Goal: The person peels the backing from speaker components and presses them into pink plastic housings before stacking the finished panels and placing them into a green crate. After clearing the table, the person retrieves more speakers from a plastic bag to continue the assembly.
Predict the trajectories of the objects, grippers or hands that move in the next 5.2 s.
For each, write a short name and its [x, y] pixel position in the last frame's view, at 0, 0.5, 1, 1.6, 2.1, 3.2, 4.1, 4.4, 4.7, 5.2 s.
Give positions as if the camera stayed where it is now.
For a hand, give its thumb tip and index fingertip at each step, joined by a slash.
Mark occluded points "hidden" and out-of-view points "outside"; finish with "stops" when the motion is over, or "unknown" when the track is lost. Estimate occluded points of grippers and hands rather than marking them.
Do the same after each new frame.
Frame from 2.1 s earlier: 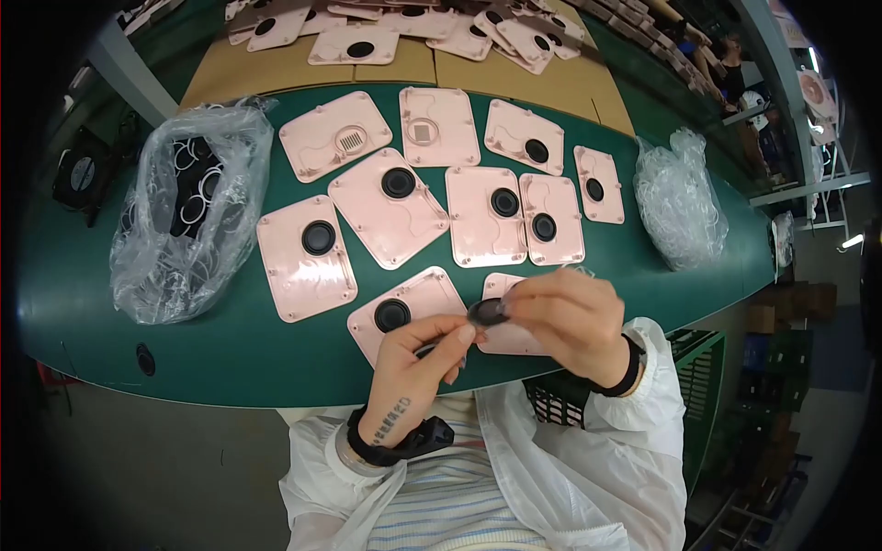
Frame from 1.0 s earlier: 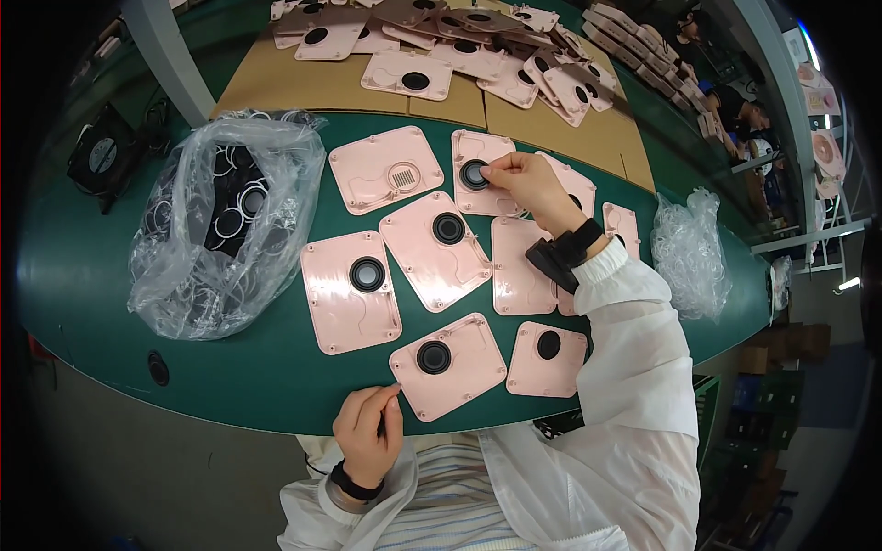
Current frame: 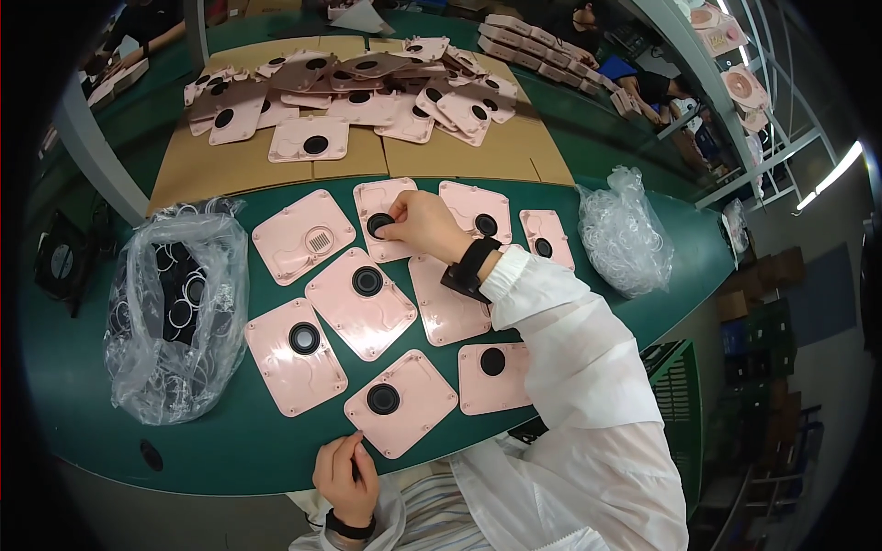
black round speaker: hidden hidden [328, 464] [404, 436] [473, 399] [456, 399] [460, 401] [465, 403] [430, 403] [327, 234]
right hand: [381, 235]/[399, 219] [379, 228]/[406, 214] [378, 210]/[406, 197] [421, 420]/[414, 401] [486, 400]/[488, 390] [478, 412]/[473, 400] [475, 402]/[477, 390] [539, 376]/[548, 356] [476, 415]/[478, 403] [344, 225]/[350, 221]

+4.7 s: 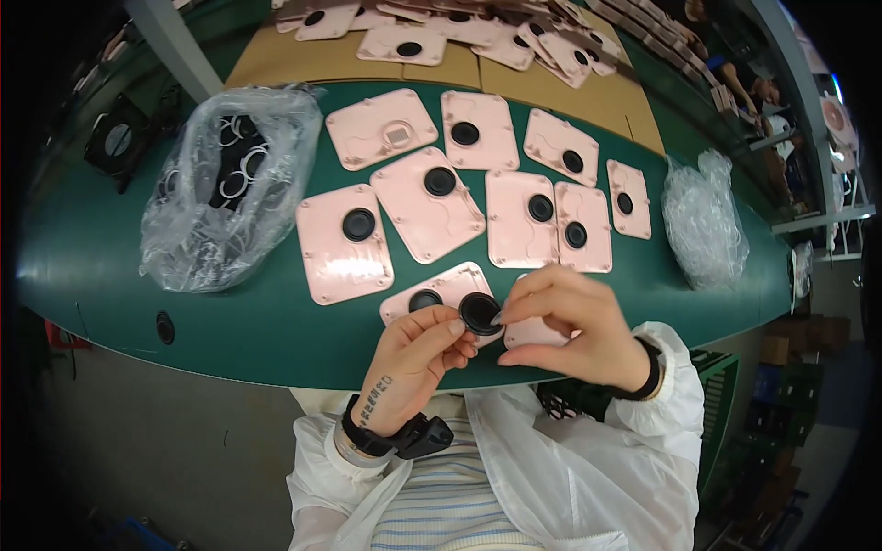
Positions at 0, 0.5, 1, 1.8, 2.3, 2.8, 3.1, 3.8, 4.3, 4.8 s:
black round speaker: [480, 313] [410, 124] [398, 130] [397, 132] stops
left hand: [450, 321]/[465, 321] [401, 318]/[376, 281] [408, 349]/[370, 293] stops
right hand: [524, 344]/[530, 328] [428, 123]/[434, 123] [417, 125]/[424, 126] [418, 127]/[426, 129] [413, 138]/[426, 132] [445, 153]/[420, 123] [438, 162]/[411, 126] [659, 89]/[650, 69] [763, 171]/[749, 162] [741, 196]/[735, 165]

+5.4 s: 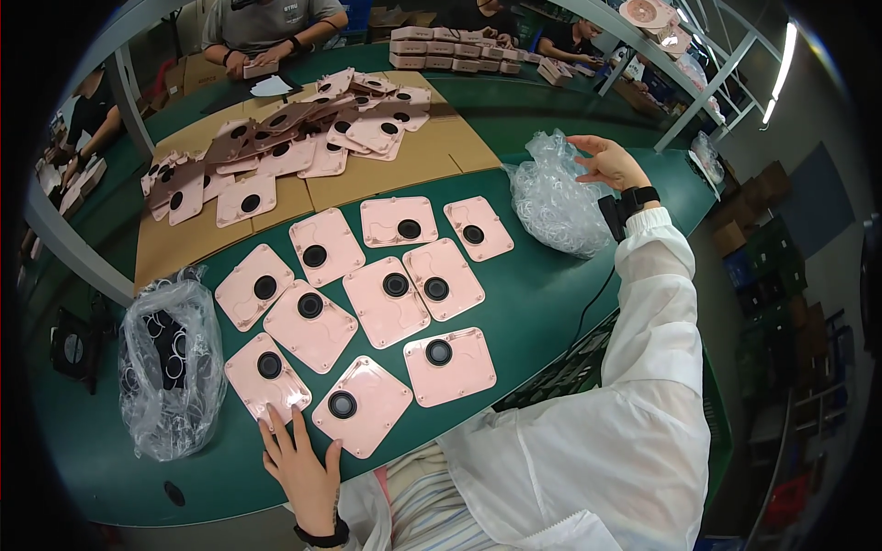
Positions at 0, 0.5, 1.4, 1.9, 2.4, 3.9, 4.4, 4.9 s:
black round speaker: [314, 255] [314, 255] [314, 255] [314, 255] [314, 255] [314, 255] [318, 261] [376, 277]
pink plastic housing panel: [327, 247] [327, 247] [327, 247] [327, 247] [327, 247] [327, 247] [328, 247] [368, 263]
pink plastic housing panel: [400, 222] [400, 222] [400, 222] [400, 222] [400, 222] [400, 222] [421, 259] [433, 286]
pink plastic housing panel: [478, 229] [478, 229] [478, 229] [478, 229] [478, 229] [479, 222] [392, 235] [408, 246]
pink plastic housing panel: [386, 302] [386, 302] [386, 302] [430, 350] [426, 355] hidden hidden hidden
pink plastic housing panel: [442, 280] [442, 280] [437, 307] [432, 265] [379, 312] hidden hidden hidden
pink plastic housing panel: [361, 406] [366, 394] [384, 280] [402, 309] [385, 337] hidden hidden hidden
pink plastic housing panel: [449, 366] [446, 365] [453, 271] [475, 247] [414, 300] hidden hidden hidden
left hand: [336, 444]/[293, 411] [388, 434]/[345, 388] [401, 316]/[366, 295] [414, 358]/[385, 321] [399, 352]/[372, 330] [401, 356]/[393, 338] [367, 297]/[332, 264] [425, 319]/[396, 289]
right hand: [584, 166]/[569, 141] [474, 385]/[453, 332] [472, 266]/[464, 269] [492, 254]/[493, 243] [436, 309]/[442, 285] [480, 234]/[484, 210] [407, 241]/[415, 217] [411, 243]/[411, 242]

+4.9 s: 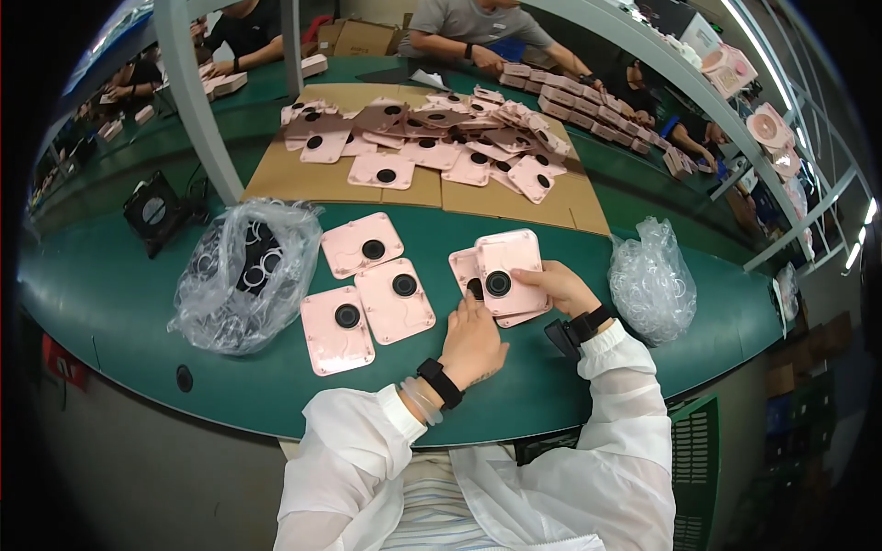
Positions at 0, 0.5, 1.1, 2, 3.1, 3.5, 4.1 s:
pink plastic housing panel: [470, 274] [409, 279] hidden hidden hidden hidden hidden
pink plastic housing panel: [511, 273] [446, 272] [406, 291] [402, 310] [403, 240] [394, 99] hidden
pink plastic housing panel: [338, 329] [338, 327] [344, 333] [365, 315] hidden hidden hidden
pink plastic housing panel: [394, 300] [394, 300] [423, 329] hidden hidden hidden hidden
left hand: [498, 342]/[484, 306] [354, 353]/[311, 324] [351, 371]/[309, 340] [373, 345]/[373, 324] [337, 272]/[355, 259] [366, 281]/[382, 276] [375, 283]/[385, 278]
right hand: [514, 272]/[511, 272] [455, 267]/[449, 267] [412, 284]/[433, 270] [399, 307]/[398, 272] [410, 239]/[397, 233] [406, 106]/[403, 106] [441, 317]/[426, 304]

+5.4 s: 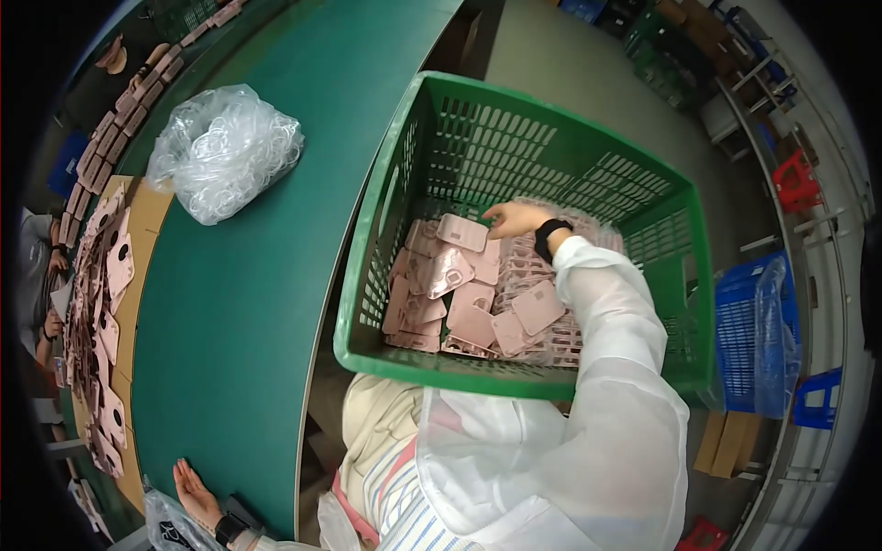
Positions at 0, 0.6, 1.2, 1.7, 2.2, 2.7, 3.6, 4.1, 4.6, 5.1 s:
pink plastic housing panel: hidden hidden hidden [316, 189] [148, 332] [148, 332] [148, 332] [148, 354] [152, 422] [149, 430]
pink plastic housing panel: hidden hidden hidden hidden [159, 364] [159, 364] [159, 364] [160, 333] [162, 357] [162, 357]
pink plastic housing panel: hidden hidden hidden [395, 235] [207, 305] stops
pink plastic housing panel: hidden hidden hidden hidden hidden hidden hidden [499, 200] [195, 168] [192, 443]
pink plastic housing panel: hidden hidden hidden hidden hidden hidden hidden [526, 221] [223, 198] [201, 410]
pink plastic housing panel: hidden hidden hidden hidden hidden hidden hidden [504, 256] [266, 271] [250, 444]
left hand: [174, 476]/[174, 462] [175, 491]/[173, 482] [182, 485]/[180, 474] [188, 455]/[194, 446] [188, 460]/[193, 450] [182, 466]/[183, 457] [190, 439]/[192, 431] [176, 348]/[145, 337] [148, 440]/[139, 447] [186, 471]/[181, 452]
right hand: [488, 240]/[487, 220] [466, 328]/[465, 301] [477, 342]/[465, 324] [408, 188]/[389, 162] [228, 248]/[231, 227] [452, 282]/[461, 294] [473, 273]/[469, 280] [523, 229]/[511, 223] [245, 214]/[240, 211] [220, 427]/[215, 416]

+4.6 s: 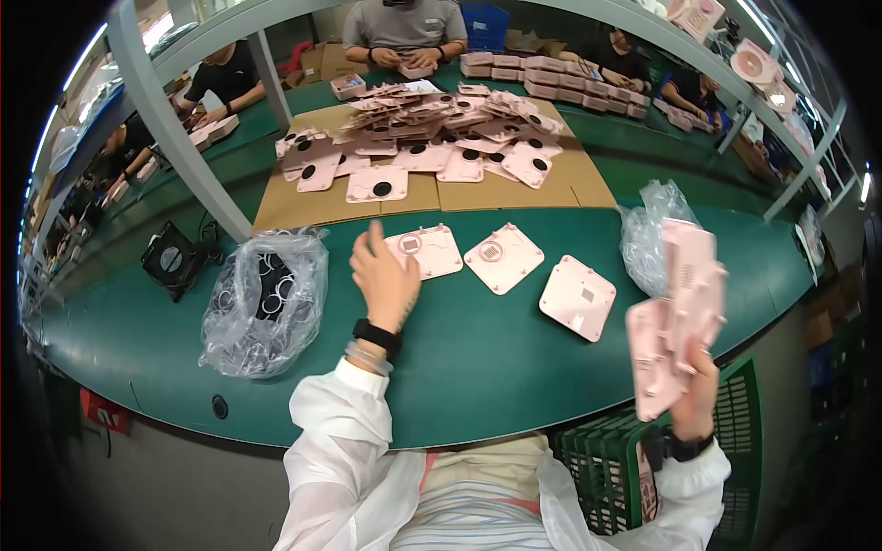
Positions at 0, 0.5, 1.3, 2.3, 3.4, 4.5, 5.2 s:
pink plastic housing panel: [577, 298] [577, 298] [577, 298] [577, 298] [574, 291] [540, 393] [540, 393]
pink plastic housing panel: hidden hidden hidden hidden hidden [572, 291] [549, 272]
pink plastic housing panel: [689, 262] [425, 310] [366, 323] [360, 330] stops
pink plastic housing panel: [696, 310] [493, 326] [535, 303] [538, 215] [570, 232] stops
pink plastic housing panel: [655, 358] [486, 388] [481, 308] [481, 308] [481, 308] [492, 310] [467, 291]
pink plastic housing panel: hidden hidden [455, 357] [446, 360] [441, 363] [423, 360] [437, 371]
left hand: [393, 247]/[374, 232] [411, 318]/[417, 301] [370, 355]/[345, 325] [440, 398]/[445, 386] [441, 410]/[439, 391] [504, 392]/[496, 345] [460, 417]/[436, 368]
right hand: [696, 335]/[680, 317] [497, 356]/[487, 340] [533, 328]/[529, 313] [551, 237]/[546, 230] [576, 323]/[580, 267] [564, 334]/[563, 297] [539, 390]/[528, 351]

